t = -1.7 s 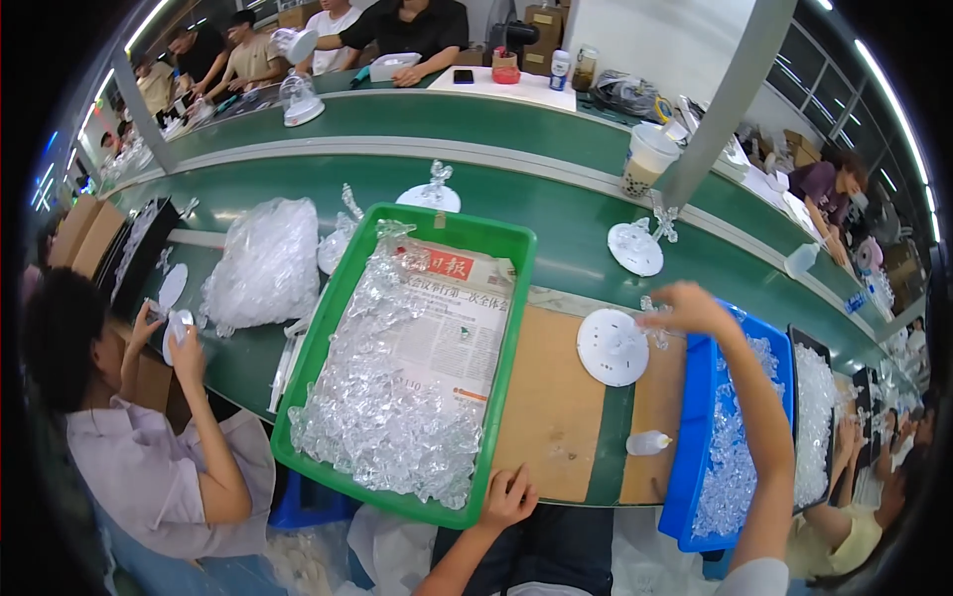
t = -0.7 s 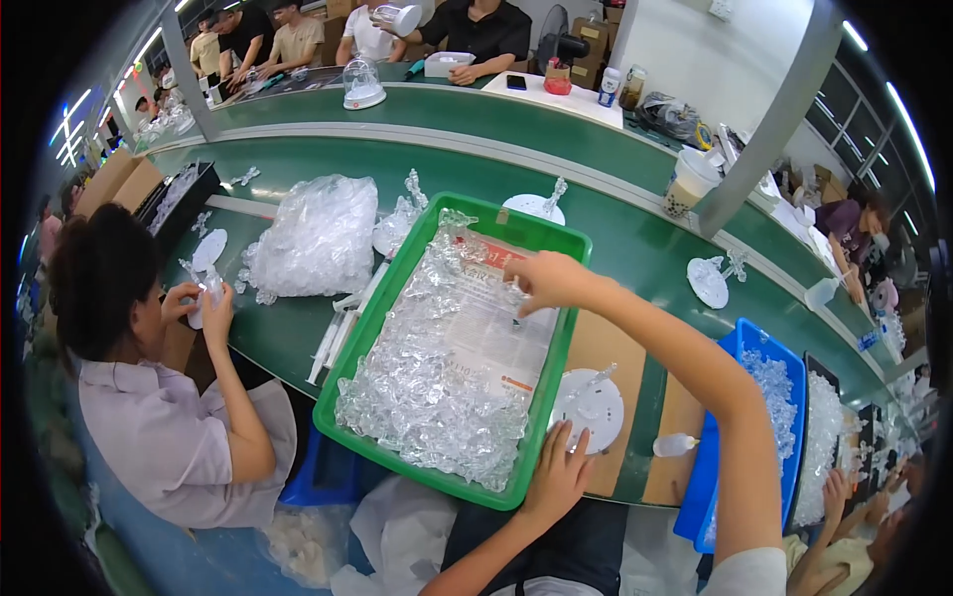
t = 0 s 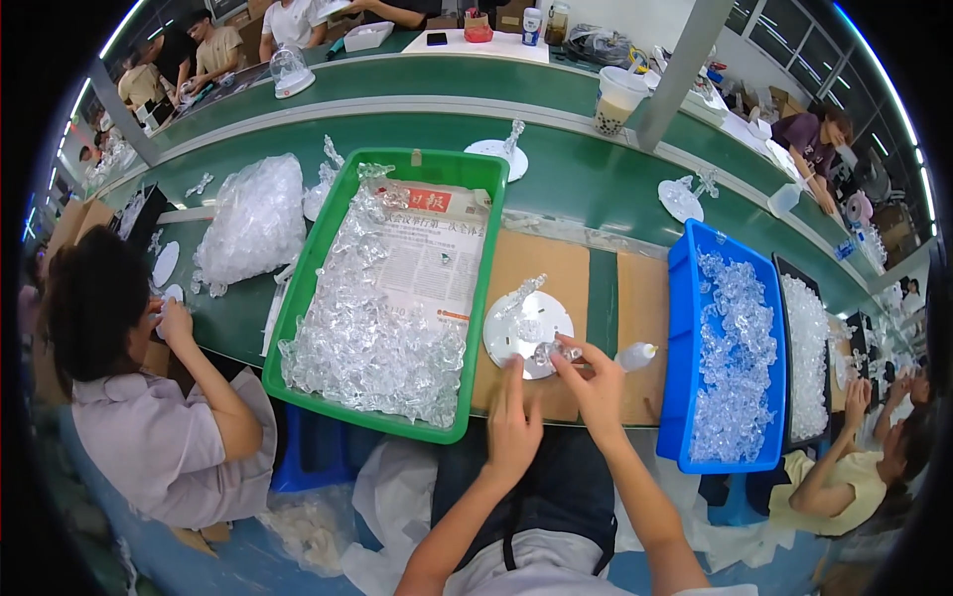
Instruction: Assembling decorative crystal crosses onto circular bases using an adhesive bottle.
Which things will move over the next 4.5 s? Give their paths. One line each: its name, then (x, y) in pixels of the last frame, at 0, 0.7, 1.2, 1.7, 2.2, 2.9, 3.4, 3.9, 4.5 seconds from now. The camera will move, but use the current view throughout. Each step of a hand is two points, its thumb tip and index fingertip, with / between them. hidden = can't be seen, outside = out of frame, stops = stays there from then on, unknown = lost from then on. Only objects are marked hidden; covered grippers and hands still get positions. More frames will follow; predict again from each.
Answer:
white round base with crystal cross: (496, 159) (496, 159) (496, 159) (496, 159) (606, 212) (583, 277) stops
clear crystal figurine: (554, 353) (511, 333) stops
small clear crystal ornament: hidden hidden hidden hidden hidden (701, 328) (531, 352) stops
left hand: (538, 395)/(520, 360) (523, 395)/(518, 365) (525, 394)/(520, 359) (526, 395)/(516, 361) (512, 398)/(506, 362) (513, 392)/(508, 359) (518, 390)/(510, 361) (512, 379)/(515, 351) (509, 387)/(509, 355)
right hand: (552, 364)/(559, 339) (505, 338)/(519, 333) (505, 340)/(520, 336) (575, 215)/(594, 204) (610, 201)/(623, 180) (711, 338)/(709, 319) (545, 361)/(542, 355) (540, 360)/(540, 353) (537, 364)/(537, 354)

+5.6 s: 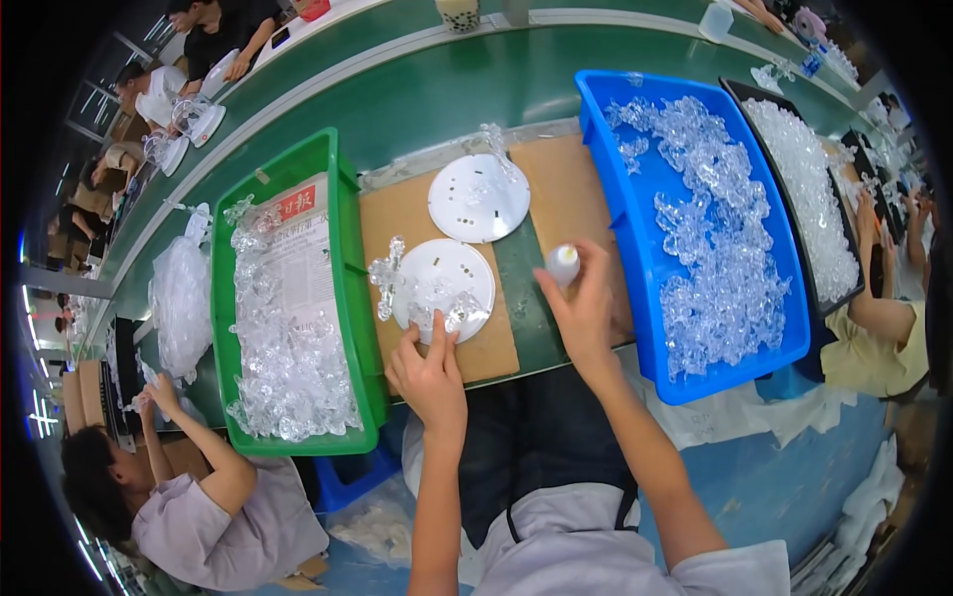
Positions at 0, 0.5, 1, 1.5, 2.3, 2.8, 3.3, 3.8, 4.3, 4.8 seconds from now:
small glue bottle with yellow nozzle: (561, 265) (514, 352) (505, 350) (508, 347) (515, 339) (517, 345) (502, 373) (472, 363) (468, 362) (498, 359)
right hand: (540, 278)/(578, 247) (510, 366)/(516, 333) (503, 365)/(509, 336) (503, 362)/(512, 331) (505, 352)/(520, 323) (506, 361)/(521, 331) (486, 385)/(510, 355) (466, 374)/(490, 353) (462, 373)/(479, 348) (489, 372)/(507, 334)

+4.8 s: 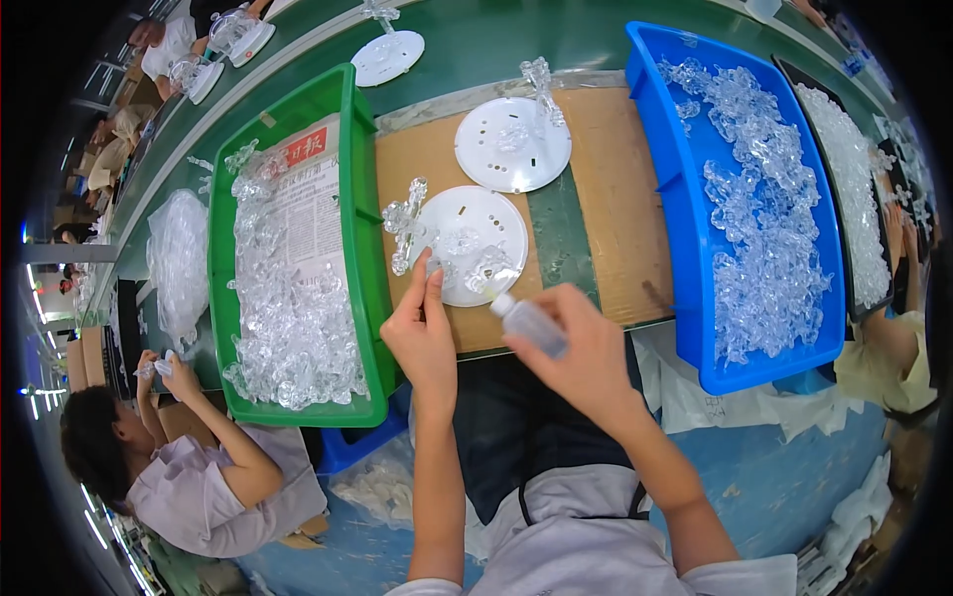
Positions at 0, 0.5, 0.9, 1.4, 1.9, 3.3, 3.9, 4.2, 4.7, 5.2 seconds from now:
white round base with crystal cross: (471, 246) (471, 246) (471, 246) (347, 91) (314, 42) stops
white round base with crystal cross: (387, 58) (387, 58) (387, 58) (387, 58) (387, 58) (461, 258) stops
small glue bottle with yellow nozzle: (530, 325) (599, 213) stops
clear crystal figurine: (441, 265) (445, 261) (445, 261) (398, 104) (447, 57) hidden hidden hidden hidden hidden
small clear crystal ornament: (488, 270) (488, 270) (488, 270) (431, 105) (470, 53) hidden hidden hidden hidden hidden
clear crystal figurine: hidden hidden hidden hidden hidden hidden (519, 297) (467, 275) (453, 276) (470, 311)
left hand: (434, 273)/(423, 251) (442, 274)/(430, 249) (459, 326)/(456, 314) (479, 328)/(470, 310) (480, 339)/(473, 323) (520, 331)/(493, 290) (500, 326)/(490, 296) (489, 330)/(474, 306) (499, 331)/(484, 308) (464, 331)/(454, 302)
right hand: (517, 338)/(541, 296) (586, 226)/(612, 187) (495, 251)/(433, 216) (409, 29)/(390, 32) outside (307, 184)/(289, 181) (507, 322)/(497, 282) (463, 283)/(479, 259) (455, 282)/(465, 264) (474, 341)/(449, 305)

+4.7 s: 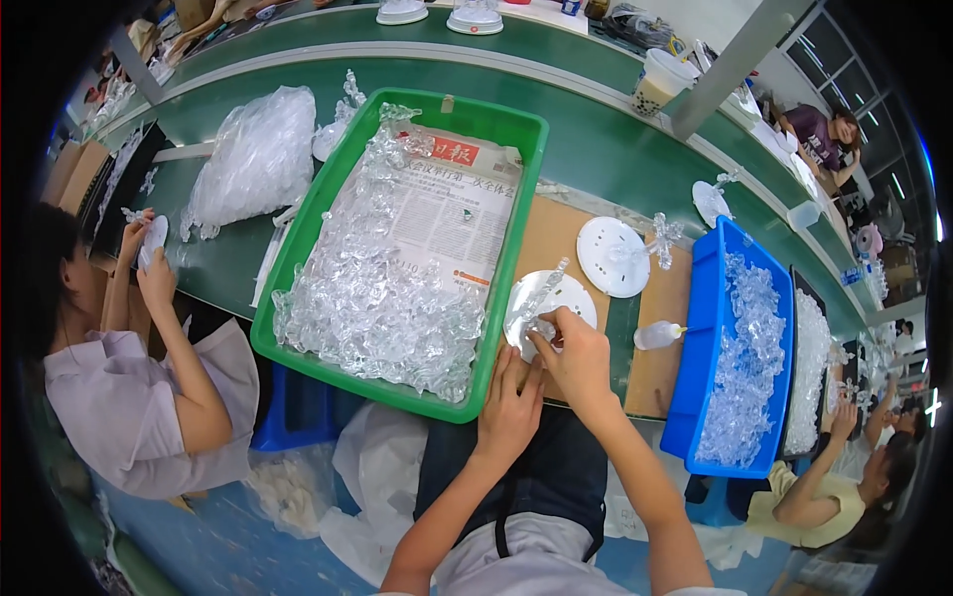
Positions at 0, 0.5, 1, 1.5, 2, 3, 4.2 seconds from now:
clear crystal figurine: (536, 329) (555, 362) (553, 327) (536, 329) (537, 321) stops
left hand: (540, 387)/(537, 365) (530, 375)/(525, 349) (512, 387)/(516, 366) (522, 388)/(528, 358) (535, 387)/(537, 343) (524, 382)/(531, 360) (534, 359)/(541, 336)
right hand: (533, 334)/(548, 324) (554, 384)/(551, 350) (537, 334)/(548, 316) (532, 332)/(544, 321) (673, 313)/(678, 291) (590, 350)/(582, 344) (648, 352)/(688, 335)

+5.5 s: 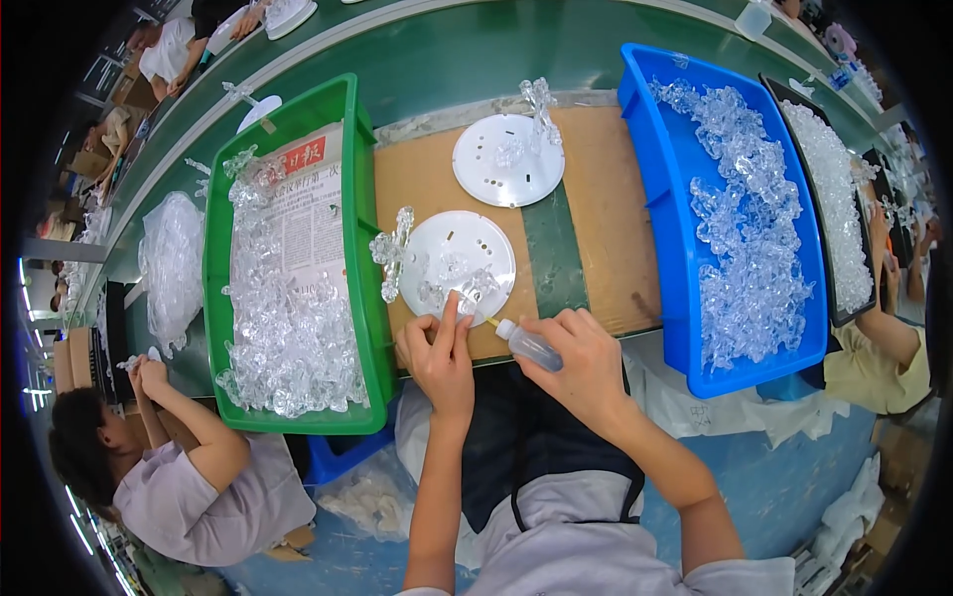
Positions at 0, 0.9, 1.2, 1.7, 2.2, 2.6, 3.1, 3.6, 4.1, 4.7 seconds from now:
white round base with crystal cross: (457, 268) (457, 268) (457, 268) (455, 268) (460, 265) (460, 265) (460, 265) (460, 265) (460, 265) (392, 82)
small glue bottle with yellow nozzle: (530, 346) (537, 333) (542, 333) (542, 357) (497, 358) (489, 348) (487, 349) (593, 253) stops
clear crystal figurine: (438, 280) (438, 280) (438, 280) (438, 280) (433, 290) (430, 294) (432, 293) (433, 289) (406, 297) (386, 86)
small clear crystal ornament: (478, 288) (477, 287) (479, 287) (481, 286) (483, 280) (483, 280) (483, 280) (483, 280) (483, 280) (425, 92)
left hand: (468, 322)/(455, 294) (468, 321)/(454, 294) (469, 321)/(455, 294) (473, 315)/(460, 289) (438, 300)/(422, 275) (428, 295)/(418, 279) (428, 297)/(418, 279) (430, 300)/(415, 277) (452, 351)/(444, 330) (471, 344)/(457, 315)
right hand: (528, 356)/(530, 326) (531, 343)/(542, 316) (535, 343)/(547, 313) (535, 365)/(549, 333) (491, 364)/(507, 336) (485, 359)/(498, 336) (482, 359)/(493, 334) (568, 274)/(603, 237) (463, 248)/(401, 246) (410, 19)/(394, 18)

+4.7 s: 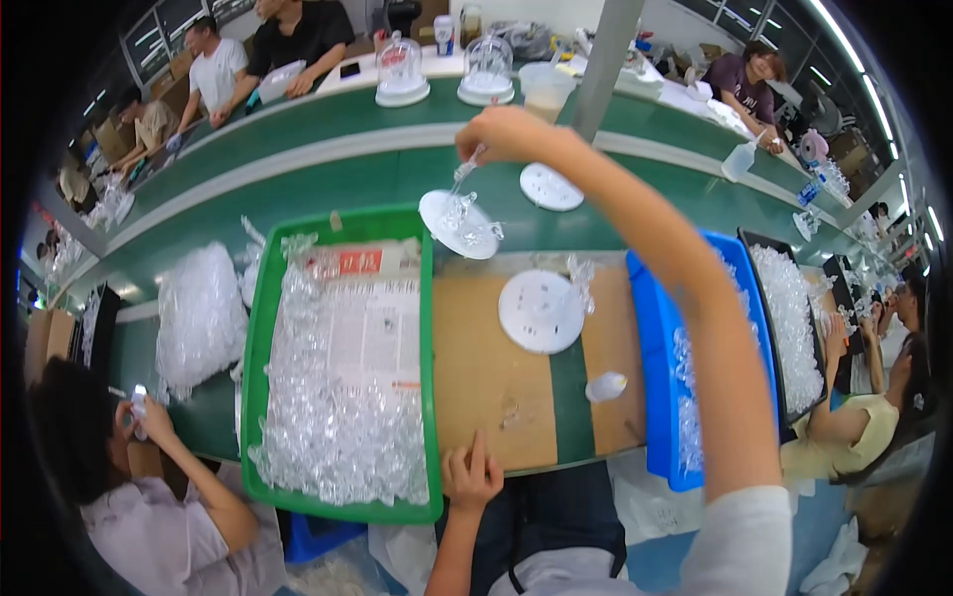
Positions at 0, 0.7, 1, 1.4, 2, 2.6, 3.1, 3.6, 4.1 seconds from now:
white round base with crystal cross: (459, 223) (605, 307) stops
white round base with crystal cross: (551, 186) (599, 155) (523, 332) (491, 405) (488, 396) stops
clear crystal figurine: (453, 225) (512, 204) (512, 204) hidden hidden hidden hidden hidden hidden
small clear crystal ornament: (478, 235) (531, 206) (531, 206) hidden hidden hidden hidden hidden hidden
clear crystal figurine: hidden hidden hidden hidden (472, 464) (516, 409) (491, 404) (480, 410) (482, 408)
left hand: (490, 456)/(480, 432) (495, 458)/(483, 433) (502, 475)/(482, 453) (519, 458)/(508, 428) (496, 484)/(497, 451) (507, 459)/(477, 432) (517, 462)/(497, 435) (517, 461)/(500, 437) (515, 458)/(494, 425)
right hand: (482, 166)/(468, 160) (640, 136)/(637, 119) (592, 259)/(564, 254) (436, 389)/(407, 379) (513, 490)/(471, 479) (508, 422)/(511, 400) (479, 414)/(487, 399) stops

